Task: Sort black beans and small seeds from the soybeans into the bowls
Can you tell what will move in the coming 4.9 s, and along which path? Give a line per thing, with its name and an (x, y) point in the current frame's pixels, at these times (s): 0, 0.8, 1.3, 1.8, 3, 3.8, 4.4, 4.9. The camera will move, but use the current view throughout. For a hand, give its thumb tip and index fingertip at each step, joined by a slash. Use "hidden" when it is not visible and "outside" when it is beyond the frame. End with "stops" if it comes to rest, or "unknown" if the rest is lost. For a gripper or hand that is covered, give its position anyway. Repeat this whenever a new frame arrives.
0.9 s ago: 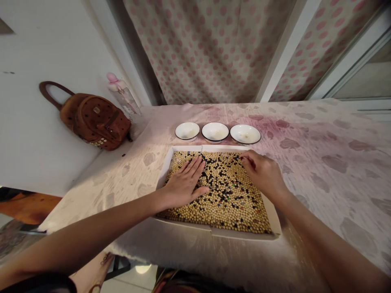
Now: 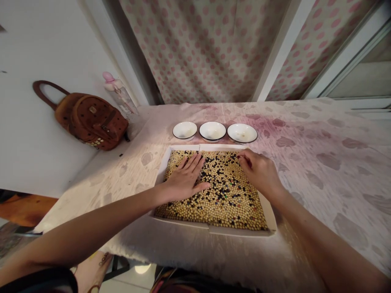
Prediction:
left hand: (210, 187)/(207, 159) (207, 195)/(205, 166) (205, 186)/(201, 158) (200, 180)/(199, 154) (208, 186)/(208, 158) (220, 200)/(219, 170) (225, 212)/(227, 177) (222, 206)/(223, 172)

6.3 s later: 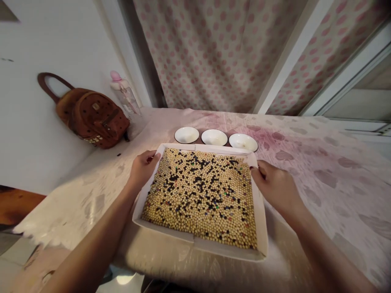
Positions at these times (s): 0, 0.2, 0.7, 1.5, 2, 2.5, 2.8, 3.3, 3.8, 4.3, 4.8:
white cardboard tray of mixed beans: (202, 195) (212, 196) (210, 200) (213, 202) stops
yellow soybean: hidden hidden hidden hidden hidden hidden hidden (250, 155) (252, 149) (243, 146) (243, 146)
left hand: (161, 156)/(162, 159) (165, 156)/(166, 160) (168, 159)/(170, 162) (197, 160)/(198, 164) (196, 165)/(198, 168) (196, 166)/(198, 169) stops
right hand: (257, 169)/(264, 178) (262, 168)/(270, 177) (261, 173)/(267, 179) (253, 167)/(248, 170) (248, 167)/(246, 172) (247, 165)/(246, 171) (248, 166)/(247, 170) (253, 157)/(251, 159) (255, 150)/(252, 150) (253, 157)/(249, 157) (247, 163)/(244, 165)

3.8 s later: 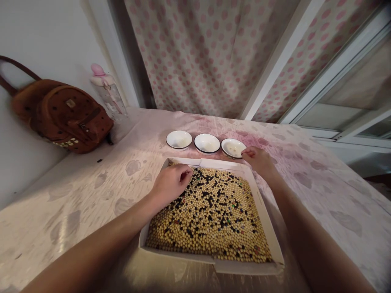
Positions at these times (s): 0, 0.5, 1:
right hand: (245, 155)/(242, 154) (246, 162)/(241, 162) (240, 168)/(237, 170)

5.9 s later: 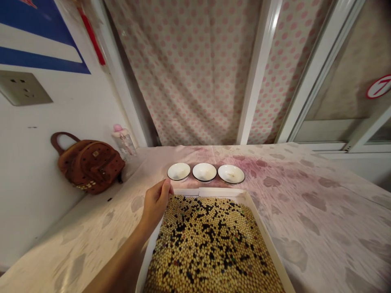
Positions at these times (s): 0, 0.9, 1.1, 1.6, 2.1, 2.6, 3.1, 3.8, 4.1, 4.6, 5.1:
black bean: hidden hidden hidden hidden hidden hidden hidden hidden hidden (209, 177) (197, 175)
left hand: (169, 181)/(171, 196) (177, 190)/(176, 202) (178, 191)/(176, 204) (179, 192)/(177, 203) (179, 192)/(173, 206) stops

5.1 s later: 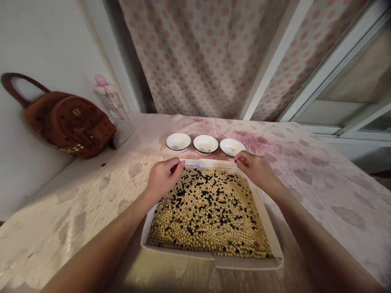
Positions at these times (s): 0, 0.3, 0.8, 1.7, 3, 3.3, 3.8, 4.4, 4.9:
left hand: (183, 163)/(175, 175) (183, 163)/(175, 175) (184, 163)/(175, 175) (184, 164)/(176, 175) (185, 165)/(178, 176) (185, 165)/(178, 175) (186, 166)/(180, 176) (196, 168)/(199, 170) (195, 168)/(197, 172)
right hand: (238, 162)/(237, 163) (240, 170)/(238, 174) (237, 170)/(234, 172) (237, 171)/(232, 171) (242, 153)/(239, 152) (244, 153)/(240, 153) (241, 165)/(236, 164) (237, 170)/(233, 171) (237, 170)/(232, 172)

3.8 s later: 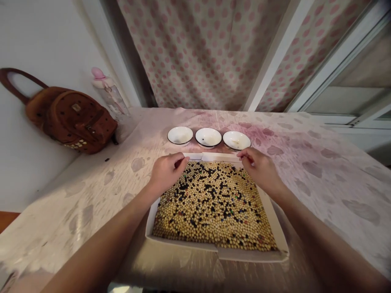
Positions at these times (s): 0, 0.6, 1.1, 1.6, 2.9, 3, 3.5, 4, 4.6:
left hand: (187, 159)/(182, 169) (198, 161)/(201, 163) (197, 162)/(199, 166) (194, 162)/(196, 166) (193, 163)/(193, 166) (192, 163)/(193, 166) (202, 144)/(205, 143) (195, 145)/(199, 146) (197, 163)/(201, 165)
right hand: (245, 157)/(239, 157) (241, 162)/(236, 164) stops

